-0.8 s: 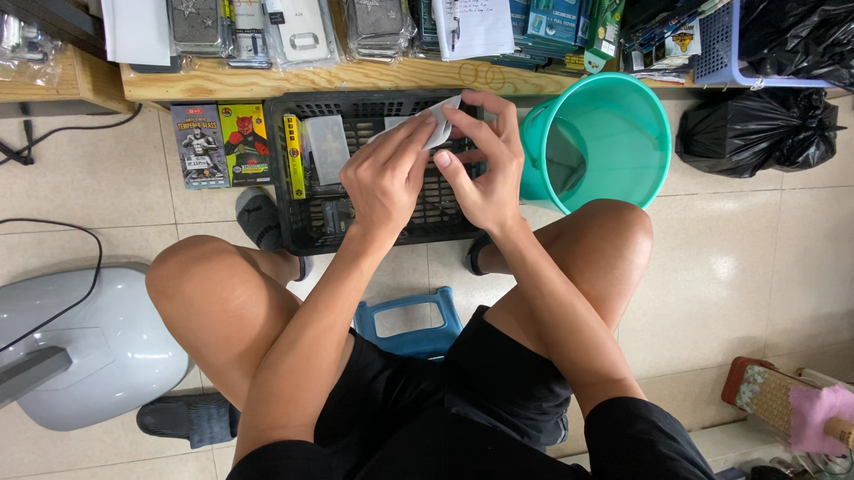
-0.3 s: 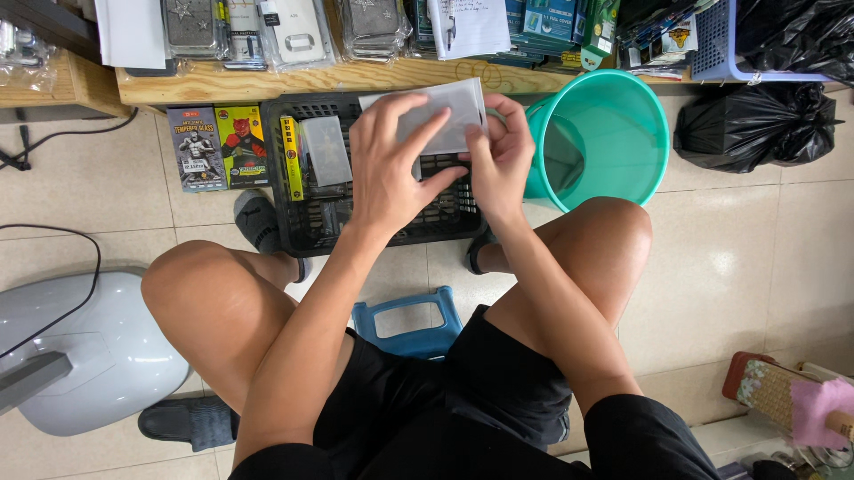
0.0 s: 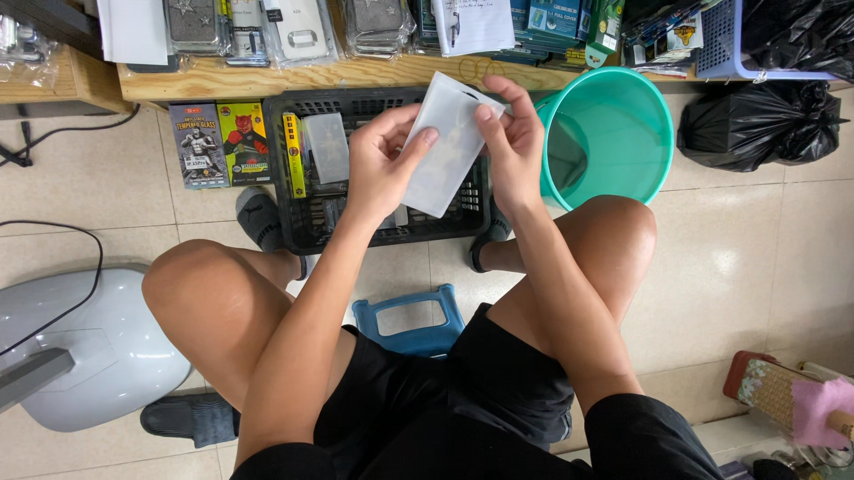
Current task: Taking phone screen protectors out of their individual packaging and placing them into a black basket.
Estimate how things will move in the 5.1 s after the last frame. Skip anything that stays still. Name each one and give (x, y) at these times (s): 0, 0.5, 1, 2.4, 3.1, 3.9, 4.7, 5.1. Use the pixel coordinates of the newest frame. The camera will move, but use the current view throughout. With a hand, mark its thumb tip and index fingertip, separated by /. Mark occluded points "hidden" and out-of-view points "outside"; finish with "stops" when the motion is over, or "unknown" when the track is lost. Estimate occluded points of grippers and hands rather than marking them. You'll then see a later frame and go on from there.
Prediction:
white translucent protector sleeve: (446, 144) (433, 134) (420, 129) (406, 148) (404, 140) stops
white translucent protector sleeve: (327, 147) (327, 147) (327, 147) (327, 147) (338, 144) (420, 146) (464, 166) (466, 191)
left hand: (442, 134)/(433, 108) (427, 128)/(421, 111) (406, 118)/(406, 106) (489, 224)/(494, 211) (468, 212)/(470, 181) (419, 117)/(434, 94) (467, 157)/(449, 182) (468, 191)/(450, 197)
right hand: (486, 111)/(488, 88) (467, 115)/(465, 130) (460, 112)/(450, 125) (417, 146)/(428, 143) (337, 165)/(347, 164) (439, 219)/(441, 195) (494, 140)/(493, 131) (507, 152)/(505, 146)

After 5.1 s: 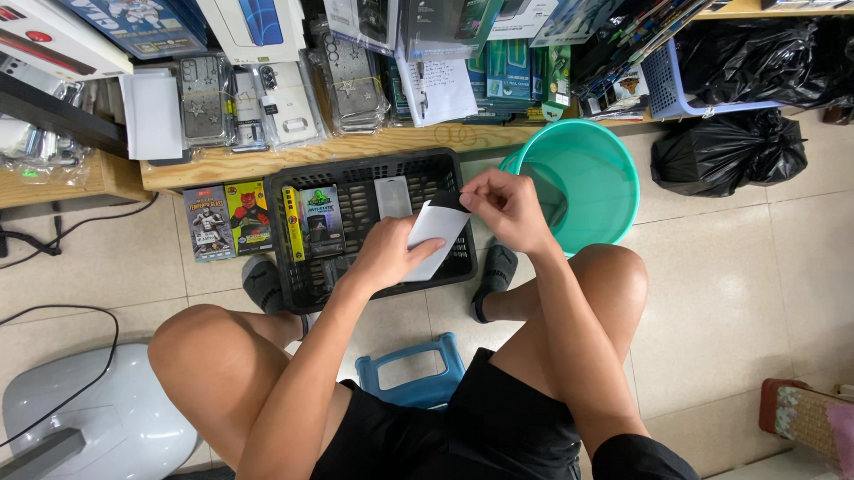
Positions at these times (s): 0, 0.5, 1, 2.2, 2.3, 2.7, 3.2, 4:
white translucent protector sleeve: (435, 239) (435, 214) (444, 234) (409, 200) stops
black and gold screen protector: (448, 201) (472, 179) (529, 150) (462, 205) (458, 205) (453, 196) (456, 194) (456, 201)
left hand: (438, 239)/(423, 246) (430, 226)/(429, 224) (450, 228)/(438, 227) (433, 187)/(438, 206) (431, 189)/(436, 208) (409, 198)/(420, 206) (409, 198)/(415, 205) (403, 195)/(420, 196)
right hand: (467, 201)/(464, 196) (459, 187)/(488, 163) (574, 137)/(540, 110) (501, 168)/(446, 181) (495, 168)/(440, 183) (490, 161)/(434, 169) stops

